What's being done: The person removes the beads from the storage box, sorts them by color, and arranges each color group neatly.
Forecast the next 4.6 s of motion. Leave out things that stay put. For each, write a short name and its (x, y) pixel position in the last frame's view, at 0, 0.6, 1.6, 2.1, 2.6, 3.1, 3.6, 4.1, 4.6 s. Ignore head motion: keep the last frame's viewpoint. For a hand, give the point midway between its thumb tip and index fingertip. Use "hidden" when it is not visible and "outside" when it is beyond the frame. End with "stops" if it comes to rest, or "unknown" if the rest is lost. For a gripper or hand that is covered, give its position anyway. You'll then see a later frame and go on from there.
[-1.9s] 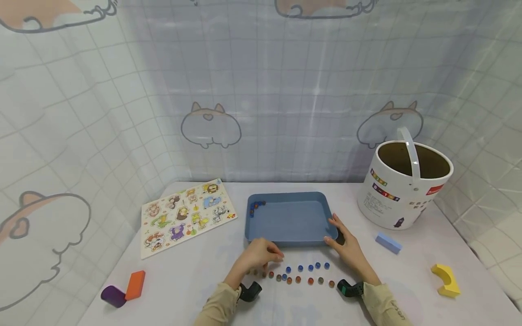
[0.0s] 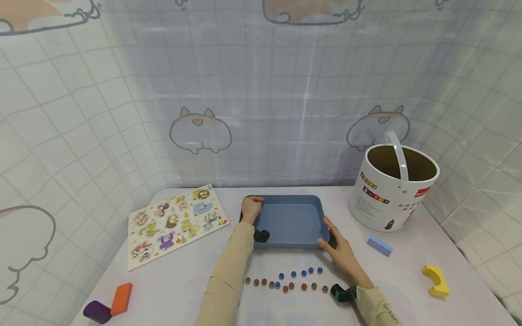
brown glass bead: hidden hidden hidden hidden hidden hidden (224, 266) (221, 278) (220, 278)
left hand: (255, 202) (258, 208) (294, 206) (312, 209) (307, 205) (266, 205) (217, 266) (213, 284) (249, 275)

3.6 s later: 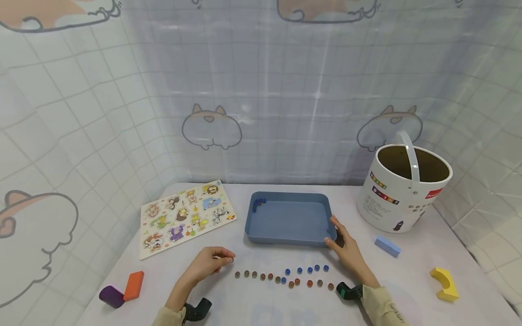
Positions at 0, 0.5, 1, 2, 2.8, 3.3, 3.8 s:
blue glass bead: (283, 281) (283, 281) (283, 281) (276, 257) stops
brown glass bead: (232, 260) (229, 271) stops
left hand: (226, 260) (221, 277) (257, 269) (272, 263) (285, 295) (290, 299) (283, 286)

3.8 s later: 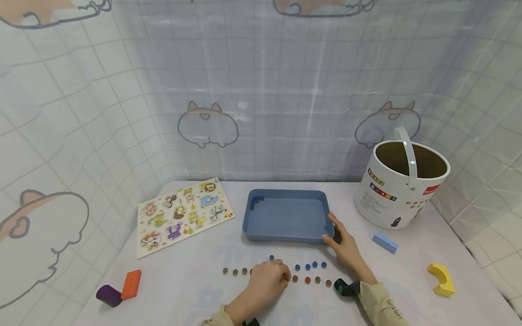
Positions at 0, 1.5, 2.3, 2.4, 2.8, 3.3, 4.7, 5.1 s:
left hand: (282, 284) (267, 191) (260, 198) (262, 200) (271, 200) (277, 200) (274, 265) (272, 232)

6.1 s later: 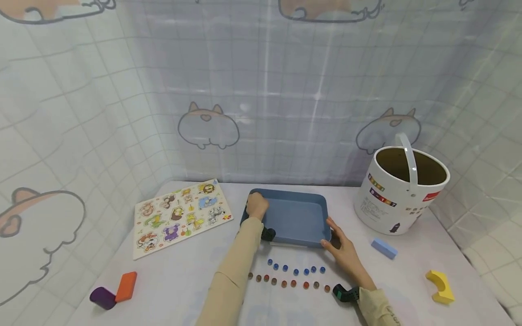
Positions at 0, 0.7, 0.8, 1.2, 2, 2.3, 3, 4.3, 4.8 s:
blue glass bead: hidden hidden hidden hidden hidden (264, 204) (222, 249) (259, 260) (259, 260)
left hand: (257, 204) (256, 201) (257, 202) (261, 204) (269, 202) (256, 204) (217, 251) (259, 209) (259, 200)
right hand: (319, 232) (317, 246) (318, 246) (319, 245) (320, 232) stops

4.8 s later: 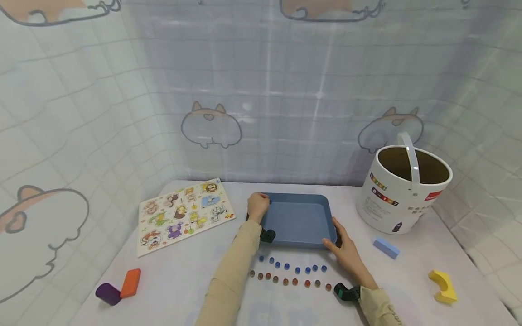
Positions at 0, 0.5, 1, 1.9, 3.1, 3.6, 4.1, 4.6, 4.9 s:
left hand: (261, 199) (264, 200) (263, 204) (258, 204) (211, 262) (218, 231) (258, 196) (279, 197) (290, 206)

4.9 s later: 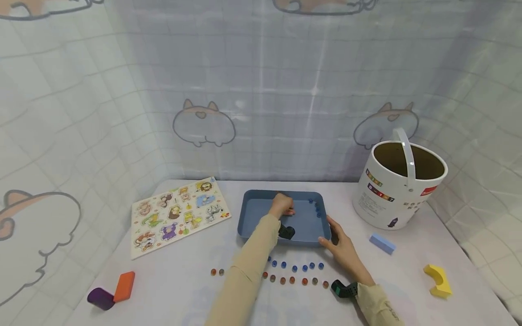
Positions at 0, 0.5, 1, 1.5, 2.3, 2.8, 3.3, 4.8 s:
blue glass bead: hidden hidden (314, 221) (278, 224) (251, 260) (250, 261) hidden hidden
left hand: (286, 204) (317, 224) (311, 220) (272, 224) (245, 265) (272, 211) (297, 202) (299, 199)

